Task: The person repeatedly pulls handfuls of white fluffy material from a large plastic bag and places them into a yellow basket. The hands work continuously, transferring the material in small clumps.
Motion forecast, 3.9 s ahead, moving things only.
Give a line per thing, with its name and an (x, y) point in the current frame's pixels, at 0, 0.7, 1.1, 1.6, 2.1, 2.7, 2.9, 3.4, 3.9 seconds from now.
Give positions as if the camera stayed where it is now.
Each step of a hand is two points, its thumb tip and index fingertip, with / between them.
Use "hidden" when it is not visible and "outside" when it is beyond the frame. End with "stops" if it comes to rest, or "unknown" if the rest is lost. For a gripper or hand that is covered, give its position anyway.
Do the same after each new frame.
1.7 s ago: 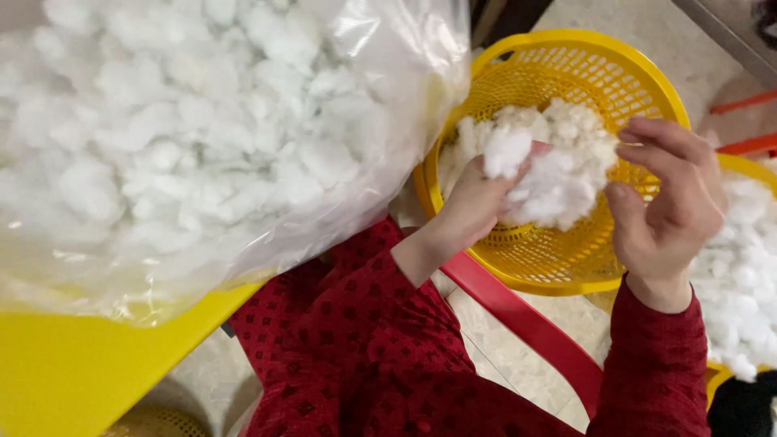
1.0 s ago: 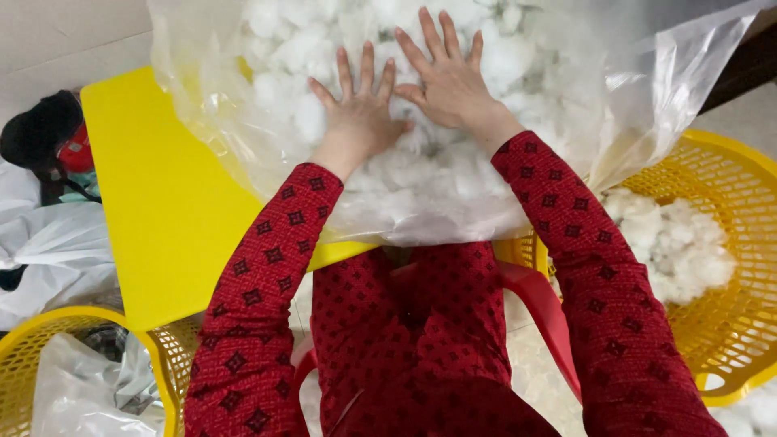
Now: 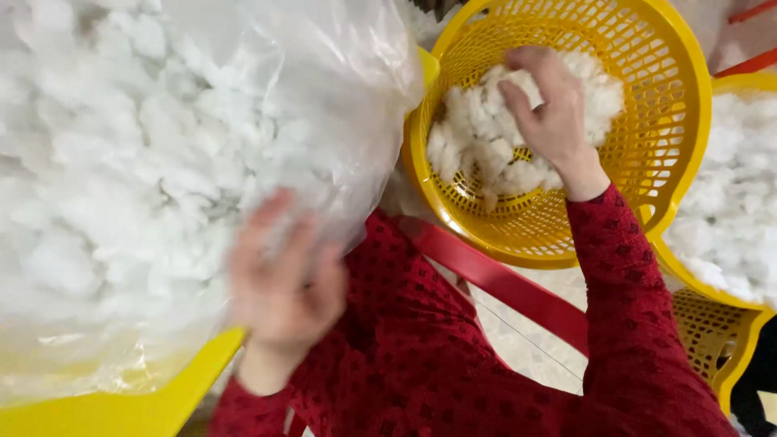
clump of white fluff: hidden hidden hidden hidden hidden (457, 23) (245, 28) (111, 59) (201, 76)
left hand: (326, 240)/(309, 212) (488, 180)/(490, 137) (450, 165)/(448, 139) (437, 167)/(431, 144) (445, 165)/(437, 138) (467, 79)/outside (250, 109)/(164, 40) (137, 124)/(54, 72) (180, 112)/(174, 93)
right hand: (508, 90)/(514, 63) (483, 202)/(472, 181) (466, 143)/(465, 115) (454, 102)/(453, 101) (432, 120)/(435, 108) (480, 64)/outside (278, 65)/outside (127, 94)/(72, 23) (220, 63)/(179, 49)

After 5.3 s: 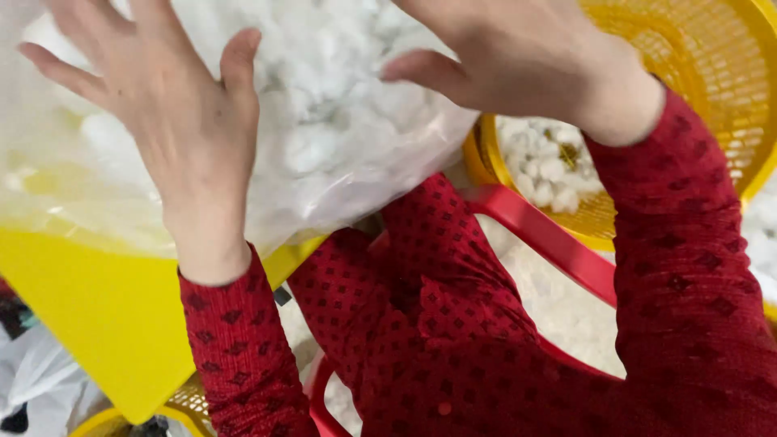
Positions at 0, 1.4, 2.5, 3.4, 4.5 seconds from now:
clump of white fluff: hidden (585, 171) (318, 26) hidden hidden
left hand: (270, 70)/outside (573, 195)/(586, 131) (161, 132)/(119, 84) (261, 136)/(177, 15) (529, 257)/(557, 221)
right hand: (456, 108)/(445, 24) (602, 170)/(594, 153) (326, 47)/outside (352, 108)/(342, 32) (526, 250)/(535, 231)

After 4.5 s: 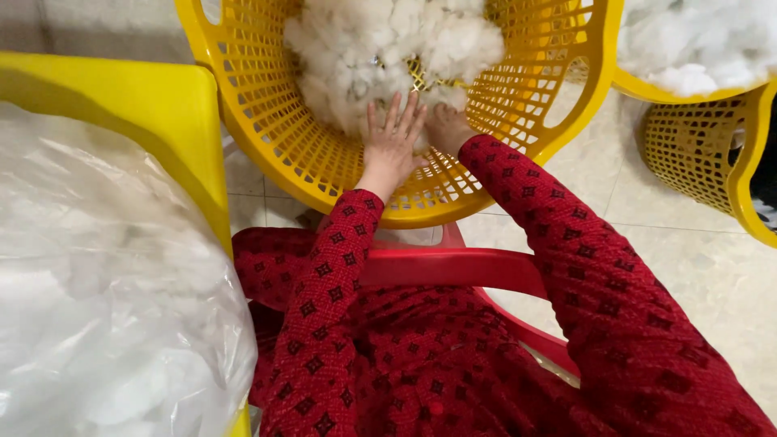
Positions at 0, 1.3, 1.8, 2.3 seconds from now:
clump of white fluff: (446, 100) outside hidden hidden
left hand: (426, 164)/(425, 106) outside outside outside

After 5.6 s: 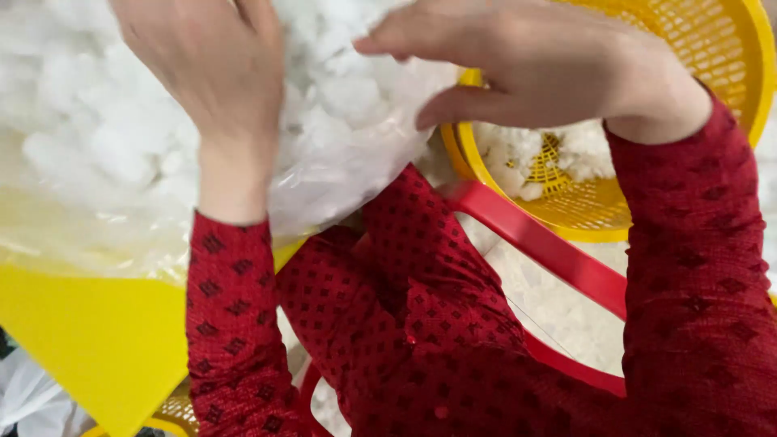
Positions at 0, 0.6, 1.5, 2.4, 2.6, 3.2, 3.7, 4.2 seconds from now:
clump of white fluff: hidden hidden (550, 111) (154, 76) hidden hidden hidden hidden
left hand: (307, 20)/(290, 26) (509, 197)/(517, 145) (563, 129)/(541, 83) (89, 129)/(81, 113) (117, 138)/(116, 133) (222, 106)/(158, 26) (204, 114)/(162, 36) (333, 81)/(307, 47)
right hand: (435, 112)/(379, 46) (489, 200)/(490, 183) (588, 135)/(581, 80) outside outside (222, 82)/(181, 13) (241, 74)/outside (407, 167)/(375, 130)

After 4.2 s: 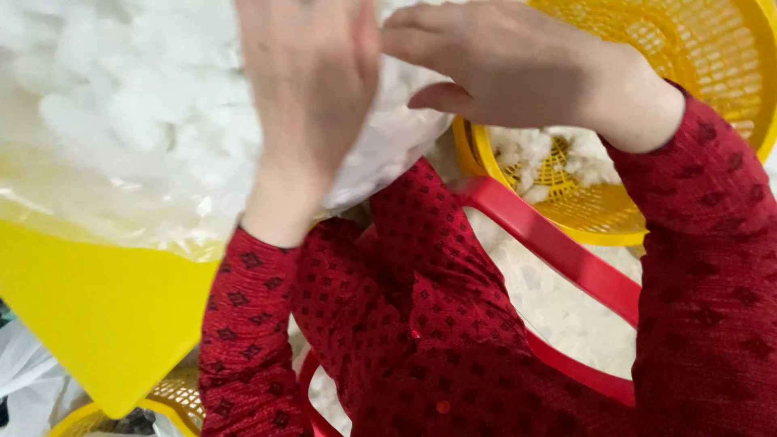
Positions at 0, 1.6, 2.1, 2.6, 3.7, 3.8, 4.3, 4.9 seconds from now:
clump of white fluff: hidden hidden hidden hidden hidden (494, 131) (505, 75) hidden
left hand: (364, 23)/outside (366, 79)/(375, 51) (269, 51)/outside (218, 2)/outside (475, 132)/(494, 95) (484, 120)/(489, 83) (484, 93)/(483, 68) (221, 12)/outside
right hand: (425, 111)/(399, 72) (436, 102)/(427, 46) (266, 40)/outside (324, 22)/outside (481, 153)/(484, 154) (503, 132)/(499, 132) (500, 87)/(513, 56) (220, 9)/outside

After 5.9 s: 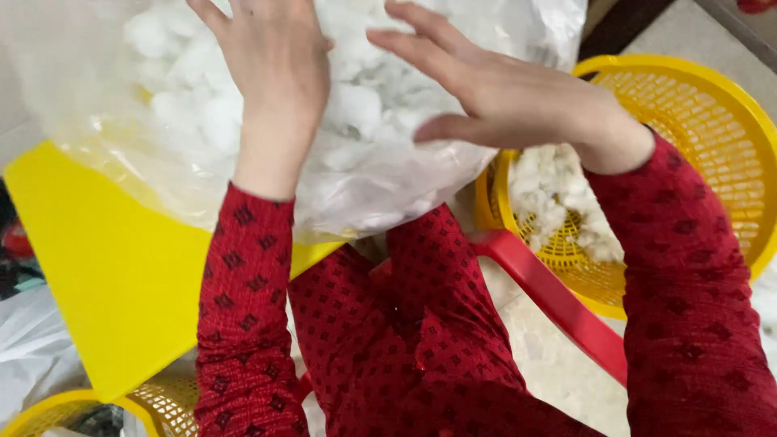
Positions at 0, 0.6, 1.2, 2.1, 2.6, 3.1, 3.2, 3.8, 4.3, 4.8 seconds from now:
clump of white fluff: hidden hidden (519, 227) (652, 211) (424, 50) hidden hidden hidden hidden hidden
right hand: (423, 138)/(384, 41) (523, 232)/(529, 209) (526, 226)/(527, 228) (679, 190)/(685, 179) (430, 80)/(460, 14) (334, 49)/outside (323, 66)/(318, 12) (341, 65)/outside (521, 151)/(516, 105) (510, 242)/(513, 227)

